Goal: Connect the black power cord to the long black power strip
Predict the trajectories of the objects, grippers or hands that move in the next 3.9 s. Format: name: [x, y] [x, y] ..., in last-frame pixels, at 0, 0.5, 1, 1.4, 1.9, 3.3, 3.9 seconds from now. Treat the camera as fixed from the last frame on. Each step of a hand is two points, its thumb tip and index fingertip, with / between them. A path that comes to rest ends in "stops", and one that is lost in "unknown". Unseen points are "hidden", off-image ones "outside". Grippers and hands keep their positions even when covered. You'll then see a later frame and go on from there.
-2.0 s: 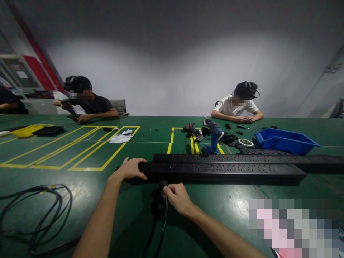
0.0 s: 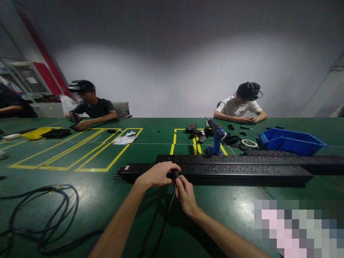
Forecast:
black power cord with plug: [174, 174] [172, 163] [176, 165] [176, 167] [175, 168] [176, 168] [176, 171]
left hand: [172, 180]/[181, 171] [169, 165]/[177, 158] [175, 168]/[181, 159] [176, 169]/[181, 162] [178, 171]/[181, 163] [177, 170]/[178, 161] [178, 170]/[177, 163]
right hand: [177, 179]/[175, 186] [174, 181]/[174, 194] [171, 184]/[172, 197] [172, 185]/[172, 197] [171, 186]/[171, 197] [179, 153]/[177, 158] [168, 150]/[171, 154]

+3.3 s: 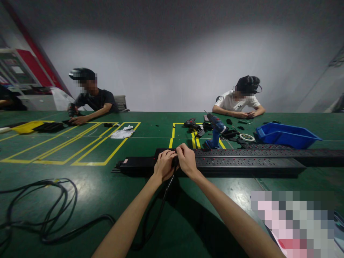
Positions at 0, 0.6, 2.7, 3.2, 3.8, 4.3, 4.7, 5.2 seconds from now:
left hand: [177, 163]/[178, 155] [177, 163]/[176, 157] [187, 148]/[185, 150] [187, 147]/[184, 149] [186, 147]/[184, 149] [182, 146]/[183, 148] [178, 149]/[179, 146] [174, 155]/[174, 155]
right hand: [179, 147]/[177, 152] [167, 144]/[170, 147] [170, 154]/[170, 149] [170, 153]/[170, 148] unknown

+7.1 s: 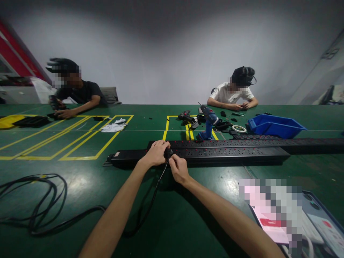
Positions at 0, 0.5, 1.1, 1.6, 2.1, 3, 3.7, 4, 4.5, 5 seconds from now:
right hand: [171, 159]/[171, 164] [170, 157]/[171, 166] [171, 156]/[169, 166] [172, 155]/[169, 165] [172, 154]/[169, 165] [167, 151]/[170, 160] stops

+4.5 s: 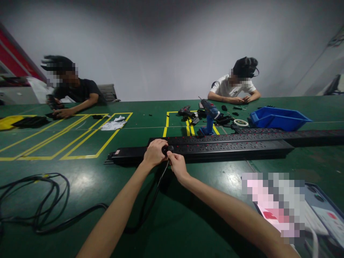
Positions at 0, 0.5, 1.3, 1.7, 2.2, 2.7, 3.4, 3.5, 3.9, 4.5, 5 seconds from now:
right hand: [168, 151]/[170, 161] [169, 149]/[171, 160] [168, 150]/[170, 160] [168, 151]/[170, 161] [167, 150]/[170, 160] [167, 150]/[170, 159] [168, 151]/[170, 161] [167, 152]/[170, 161] [168, 151]/[170, 161] [168, 150]/[170, 161] [167, 158]/[172, 167]

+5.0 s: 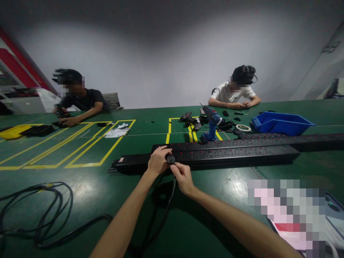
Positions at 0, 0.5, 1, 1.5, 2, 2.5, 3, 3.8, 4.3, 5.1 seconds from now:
black power cord with plug: [170, 160] [171, 161] [171, 163] [168, 164] [167, 166] [166, 167] [167, 166] [167, 166] [172, 161] [173, 155]
left hand: [169, 159]/[172, 155] [173, 160]/[172, 155] [165, 163]/[167, 149] [159, 170]/[155, 151] [156, 168]/[153, 154] [149, 168]/[148, 154] [146, 168]/[146, 154] [146, 169]/[146, 154] [161, 164]/[167, 150] [168, 158]/[177, 151]
right hand: [172, 166]/[177, 175] [173, 166]/[175, 177] [172, 167]/[172, 179] [170, 167]/[170, 180] [168, 169]/[169, 181] [167, 171]/[168, 182] [168, 171]/[168, 182] [167, 170]/[169, 181] [173, 166]/[171, 176] [176, 164]/[175, 174]

